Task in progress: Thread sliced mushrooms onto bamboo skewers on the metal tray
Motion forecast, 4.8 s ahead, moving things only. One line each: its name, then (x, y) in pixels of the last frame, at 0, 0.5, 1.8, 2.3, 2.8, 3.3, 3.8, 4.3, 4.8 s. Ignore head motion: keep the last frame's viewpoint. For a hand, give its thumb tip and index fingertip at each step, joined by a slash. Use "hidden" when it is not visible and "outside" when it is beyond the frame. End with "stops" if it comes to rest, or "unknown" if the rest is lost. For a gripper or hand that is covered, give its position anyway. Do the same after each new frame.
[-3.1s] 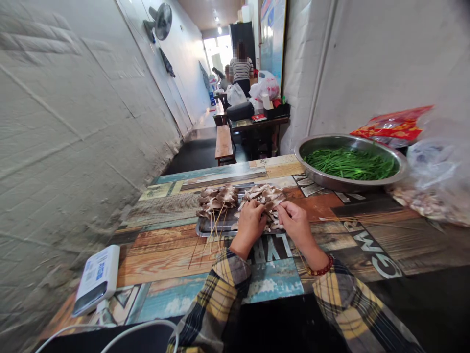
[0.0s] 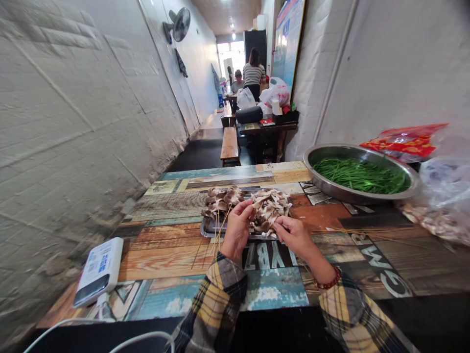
bamboo skewer: (278, 227) (290, 225) (282, 225) (278, 230) (276, 230) (276, 229) (276, 228) (276, 228) (281, 223)
oyster mushroom slice: (256, 204) (277, 207) hidden hidden hidden hidden hidden hidden hidden
oyster mushroom slice: hidden (251, 208) (255, 202) (251, 205) (254, 207) (254, 209) (257, 210) (261, 214) (271, 210)
left hand: (255, 207)/(253, 203) (255, 210)/(255, 206) (255, 206)/(255, 205) (253, 206)/(251, 205) (254, 207)/(252, 207) (255, 208)/(254, 208) (258, 208)/(260, 209) (261, 210)/(261, 214) (259, 207)/(260, 206)
right hand: (273, 225)/(274, 234) (285, 215)/(284, 223) (275, 223)/(277, 233) (271, 229)/(273, 237) (272, 228)/(273, 237) (272, 228)/(273, 237) (272, 226)/(275, 235) (272, 226)/(275, 236) (277, 221)/(279, 231)

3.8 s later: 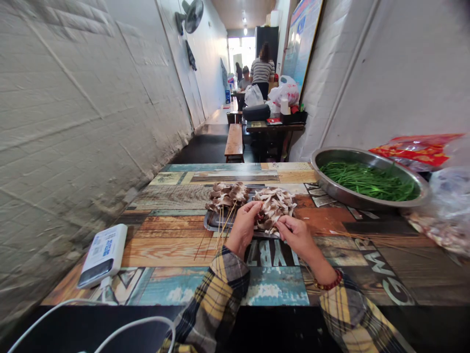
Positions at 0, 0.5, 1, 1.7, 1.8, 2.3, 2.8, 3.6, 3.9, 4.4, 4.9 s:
bamboo skewer: (281, 226) (280, 226) (285, 221) (296, 222) (295, 221) (293, 223) (283, 224) stops
oyster mushroom slice: (263, 207) (267, 210) (277, 208) hidden hidden hidden hidden hidden hidden hidden hidden
left hand: (264, 204)/(265, 206) (267, 206)/(266, 210) (265, 204)/(266, 203) (264, 210)/(269, 207) (264, 209)/(267, 209) (257, 201)/(255, 201) (255, 200)/(253, 200) (262, 203)/(260, 195) (258, 202)/(258, 198) (260, 202)/(255, 198) (267, 207)/(262, 197)
right hand: (277, 223)/(278, 233) (276, 223)/(279, 234) (282, 219)/(283, 229) (292, 211)/(289, 220) (292, 211)/(289, 220) (287, 215)/(287, 225) (278, 221)/(280, 232) stops

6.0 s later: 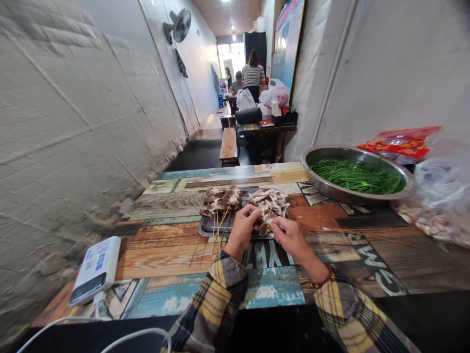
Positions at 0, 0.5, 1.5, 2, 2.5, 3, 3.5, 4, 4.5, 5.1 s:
bamboo skewer: (275, 226) (290, 219) (286, 219) (277, 224) stops
oyster mushroom slice: (262, 213) (279, 197) hidden hidden hidden hidden hidden hidden hidden hidden
oyster mushroom slice: hidden (250, 208) (255, 201) (252, 207) (252, 208) (252, 208) (253, 207) (254, 206) (254, 209) (261, 211)
left hand: (263, 211)/(259, 218) (251, 208)/(254, 208) (258, 206)/(256, 199) (251, 204)/(249, 204) (250, 203)/(250, 203) (251, 203)/(250, 205) (254, 205)/(254, 208) (253, 203)/(255, 202) (254, 205)/(254, 208) (260, 208)/(257, 212)
right hand: (271, 224)/(274, 235) (290, 209)/(288, 217) (282, 214)/(281, 223) (272, 222)/(274, 233) (270, 225)/(273, 236) (270, 225)/(273, 235) (271, 224)/(272, 235) (271, 222)/(272, 232) stops

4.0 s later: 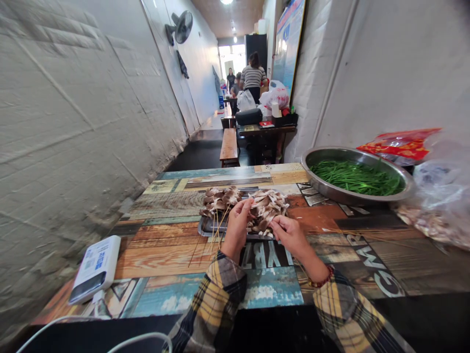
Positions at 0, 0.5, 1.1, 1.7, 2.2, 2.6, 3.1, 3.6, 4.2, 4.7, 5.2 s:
bamboo skewer: (275, 225) (272, 228) (273, 226) (281, 222) (285, 221) (284, 220) (283, 221) (277, 225) (272, 228) stops
oyster mushroom slice: (253, 206) (254, 210) (260, 211) (268, 206) hidden hidden hidden hidden hidden hidden hidden
oyster mushroom slice: hidden hidden hidden hidden hidden (253, 225) (251, 214) (249, 210) (247, 211) (249, 211) (252, 214)
left hand: (252, 203)/(255, 202) (253, 205)/(254, 209) (259, 208)/(256, 212) (248, 202)/(252, 203) (250, 212)/(254, 212) (254, 227)/(253, 224) (251, 212)/(252, 210) (250, 211)/(247, 207) (246, 208)/(244, 207) (248, 209)/(247, 209) (252, 214)/(250, 215)
right hand: (271, 222)/(272, 232) (268, 226)/(268, 234) (270, 224)/(268, 231) (277, 219)/(276, 226) (282, 215)/(281, 223) (282, 215)/(280, 223) (280, 217)/(279, 224) (273, 224)/(273, 232) (269, 230)/(268, 238) stops

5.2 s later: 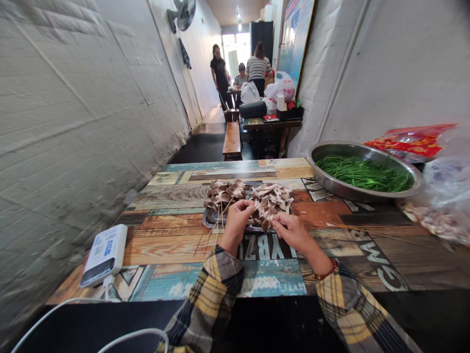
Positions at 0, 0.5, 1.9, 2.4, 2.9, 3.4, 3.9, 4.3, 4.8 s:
bamboo skewer: (275, 221) (274, 221) (287, 214) (286, 213) (282, 215) (276, 219) stops
oyster mushroom slice: (256, 207) (258, 208) (271, 195) hidden hidden hidden hidden hidden hidden
oyster mushroom slice: hidden hidden (260, 207) (256, 202) (253, 199) stops
left hand: (257, 206)/(255, 208) (259, 204)/(257, 209) (260, 215)/(265, 217) (257, 202)/(254, 202) (252, 200)/(252, 196) (255, 201)/(251, 197) (257, 202)/(255, 199) (252, 199)/(254, 197) (253, 199)/(250, 199)
right hand: (272, 221)/(273, 230) (272, 221)/(272, 229) (284, 210)/(282, 216) (283, 210)/(282, 217) (279, 214)/(279, 222) (274, 219)/(275, 227) stops

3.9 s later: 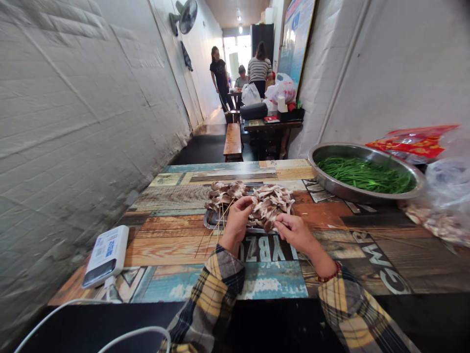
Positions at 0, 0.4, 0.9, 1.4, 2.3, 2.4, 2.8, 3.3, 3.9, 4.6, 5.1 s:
bamboo skewer: (278, 222) (278, 223) (278, 223) (278, 222) (277, 222) (276, 222) (277, 222) (276, 222) (288, 216) (286, 216) (281, 218)
oyster mushroom slice: (255, 202) (254, 200) (253, 202) (255, 202) (258, 203) (258, 203) (260, 206) (260, 206) (269, 198) hidden hidden
oyster mushroom slice: hidden hidden hidden hidden hidden hidden hidden hidden hidden (262, 212) (252, 199)
left hand: (258, 204)/(256, 200) (253, 200)/(255, 198) (254, 200)/(251, 200) (255, 202)/(254, 202) (258, 201)/(259, 204) (259, 201)/(259, 203) (262, 204)/(260, 208) (260, 202)/(262, 204) (260, 213)/(264, 214) (265, 214)/(269, 216) (253, 199)/(251, 201)
right hand: (275, 223)/(275, 231) (274, 222)/(274, 231) (275, 222)/(274, 230) (275, 222)/(275, 230) (275, 222)/(273, 228) (274, 222)/(273, 228) (275, 222)/(277, 231) (275, 221)/(277, 231) (287, 211)/(287, 219) (284, 212)/(283, 220) (279, 218)/(281, 227)

